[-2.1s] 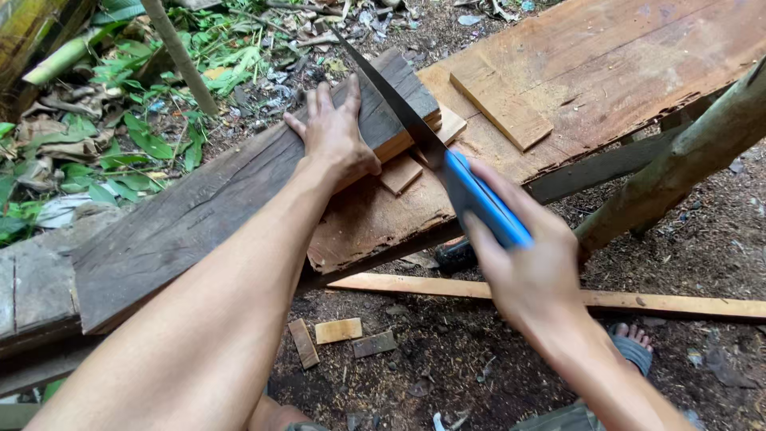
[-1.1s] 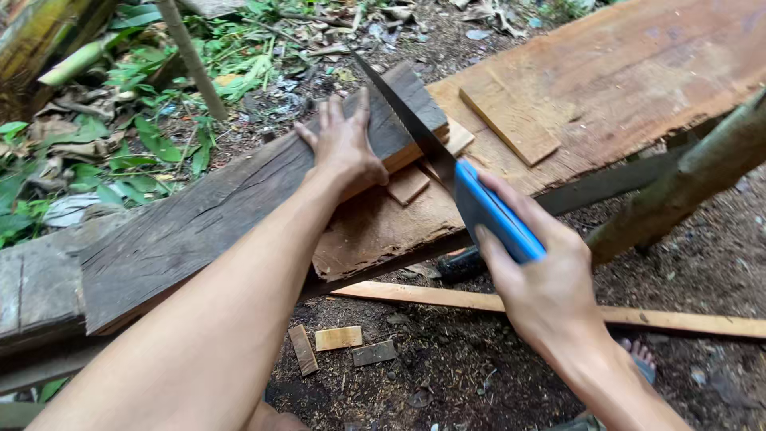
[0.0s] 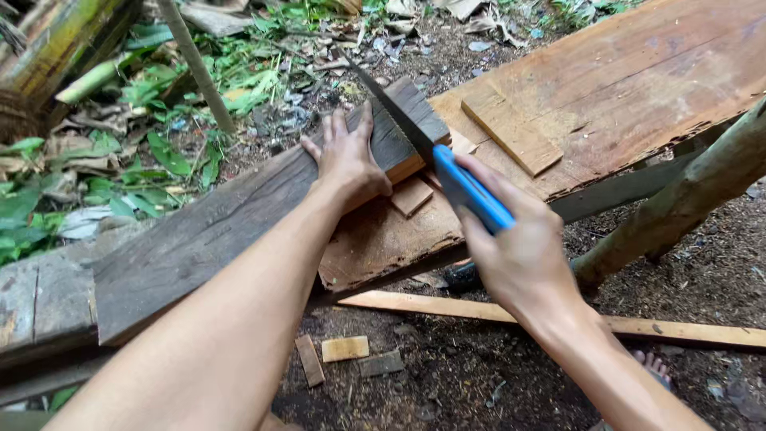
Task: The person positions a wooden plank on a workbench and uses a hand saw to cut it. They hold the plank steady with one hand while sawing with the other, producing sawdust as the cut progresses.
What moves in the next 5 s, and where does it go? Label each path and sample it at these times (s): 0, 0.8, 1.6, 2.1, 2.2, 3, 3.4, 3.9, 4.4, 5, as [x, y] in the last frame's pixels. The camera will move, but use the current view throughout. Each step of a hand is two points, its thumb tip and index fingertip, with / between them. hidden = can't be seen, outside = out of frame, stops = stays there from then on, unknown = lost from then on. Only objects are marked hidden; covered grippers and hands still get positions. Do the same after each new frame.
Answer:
hand saw with blue handle: [439, 158] [469, 203] [451, 164] [468, 201] [433, 151] [452, 164] [470, 192] [489, 218] [444, 155] [425, 139]
right hand: [461, 212]/[464, 155] [492, 255]/[494, 194] [468, 210]/[476, 149] [486, 250]/[492, 187] [456, 204]/[462, 148] [472, 220]/[476, 163] [484, 238]/[492, 181] [508, 277]/[515, 216] [462, 209]/[466, 153] [448, 188]/[444, 134]

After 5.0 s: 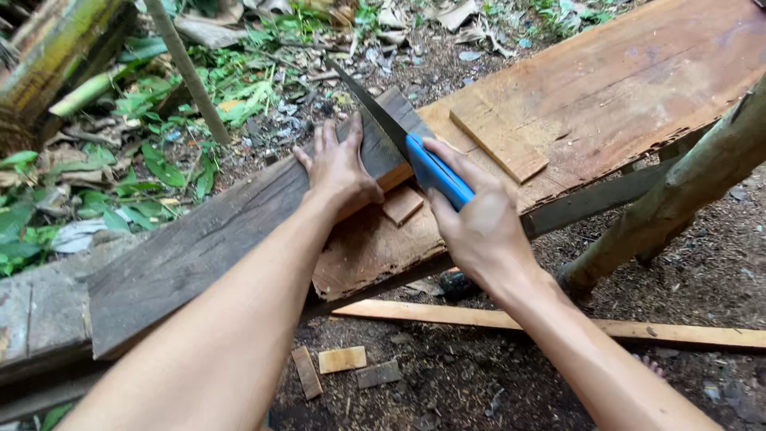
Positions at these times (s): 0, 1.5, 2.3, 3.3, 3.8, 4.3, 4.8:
hand saw with blue handle: [410, 146] [469, 218] [456, 203] [427, 159] [462, 199] [483, 221] [467, 207]
right hand: [434, 195]/[429, 141] [498, 279]/[499, 221] [482, 257]/[486, 199] [452, 212]/[451, 155] [486, 256]/[491, 195] [511, 285]/[516, 222] [495, 264]/[495, 204]

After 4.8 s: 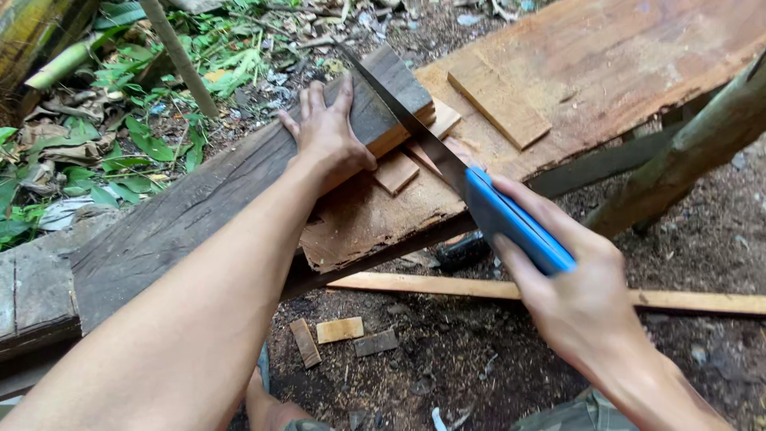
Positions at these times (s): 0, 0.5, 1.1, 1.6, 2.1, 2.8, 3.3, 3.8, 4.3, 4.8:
hand saw with blue handle: [467, 180] [425, 131] [429, 126] [420, 114] [440, 147] [422, 114] [451, 167] [472, 190] [441, 154] [413, 103]
dark weathered wooden plank: [243, 196] [237, 197] [242, 198] [247, 192] [252, 199] [253, 203] [246, 196] [244, 190] [238, 193] [237, 181]
right hand: [495, 240]/[497, 176] [450, 189]/[449, 130] [451, 185]/[452, 121] [444, 170]/[443, 113] [461, 201]/[466, 142] [445, 167]/[443, 107] [472, 217]/[472, 152] [498, 249]/[501, 181] [472, 216]/[474, 152] [440, 161]/[438, 106]

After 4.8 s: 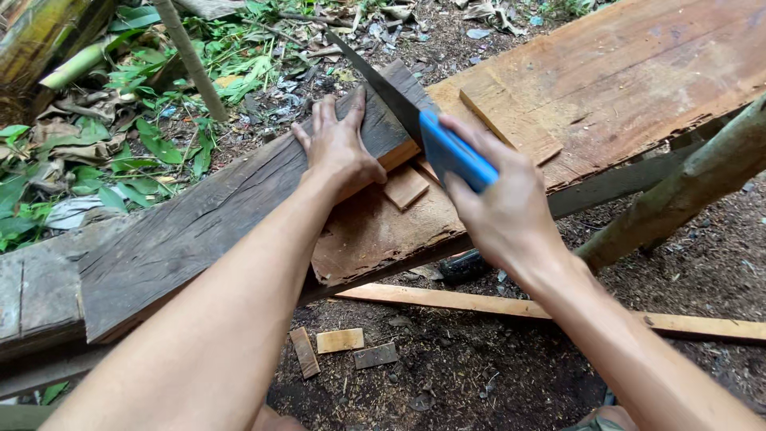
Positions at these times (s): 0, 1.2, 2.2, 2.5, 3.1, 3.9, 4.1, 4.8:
hand saw with blue handle: [425, 127] [435, 128] [504, 93] [467, 115] [454, 144] [458, 195] [457, 199] [460, 201]
dark weathered wooden plank: [251, 205] [247, 220] [263, 203] [263, 203] [258, 227] [261, 238] stops
left hand: [383, 183]/[355, 88] [381, 192]/[349, 99] [404, 130]/[396, 94] [440, 160]/[421, 118] [403, 177]/[350, 94] [391, 205]/[369, 117] stops
right hand: [451, 186]/[450, 130] [466, 182]/[480, 121] [529, 176]/[554, 104] [500, 196]/[513, 124] [491, 228]/[479, 187] [497, 283]/[496, 210] [489, 276]/[497, 208] [487, 266]/[494, 284]

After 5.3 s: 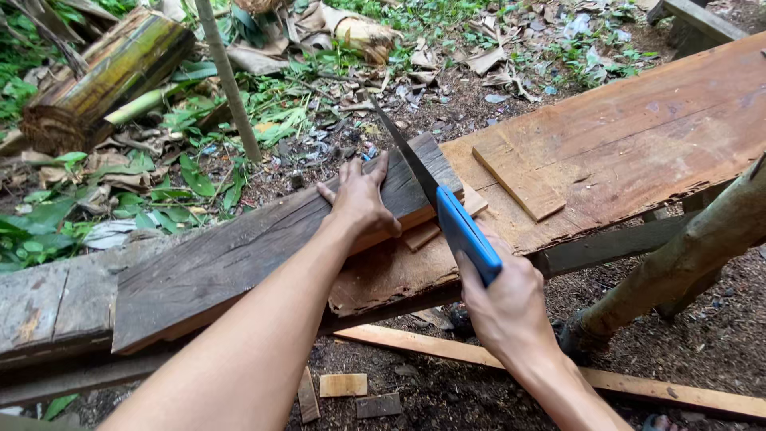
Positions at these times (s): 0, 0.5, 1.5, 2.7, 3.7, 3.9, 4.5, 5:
hand saw with blue handle: [440, 199] [442, 198] [483, 260] [462, 231] [441, 196] [452, 224] [453, 213] [450, 205]
right hand: [456, 254]/[455, 252] [461, 260]/[466, 286] [507, 324]/[509, 309] [489, 295]/[489, 295] [463, 253]/[471, 282] [480, 287]/[481, 283] [480, 277]/[481, 289] [473, 266]/[476, 289]

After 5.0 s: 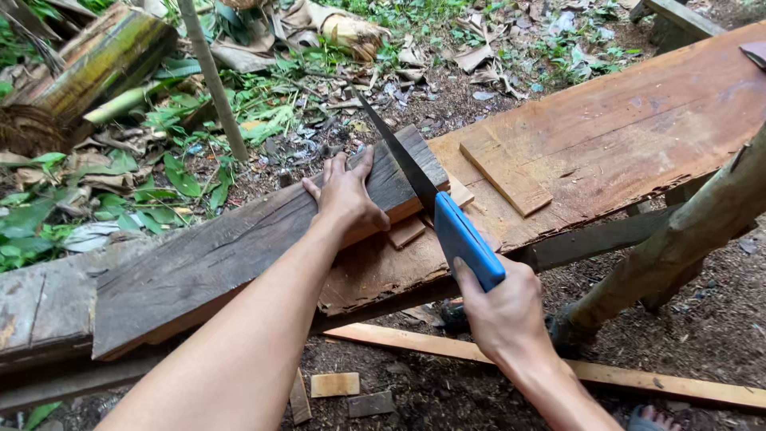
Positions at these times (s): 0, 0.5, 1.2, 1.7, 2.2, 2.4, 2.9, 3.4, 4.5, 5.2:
hand saw with blue handle: [438, 204] [443, 205] [436, 201] [459, 239] [472, 263] [439, 205] [468, 252] [476, 268] [427, 186] [433, 196]
right hand: [461, 265]/[464, 289] [465, 270]/[463, 278] [459, 261]/[459, 277] [484, 301]/[480, 297] [501, 329]/[501, 314] [458, 267]/[463, 287] [493, 317]/[493, 297] [503, 335]/[507, 313] [447, 244]/[458, 275] [457, 257]/[463, 284]

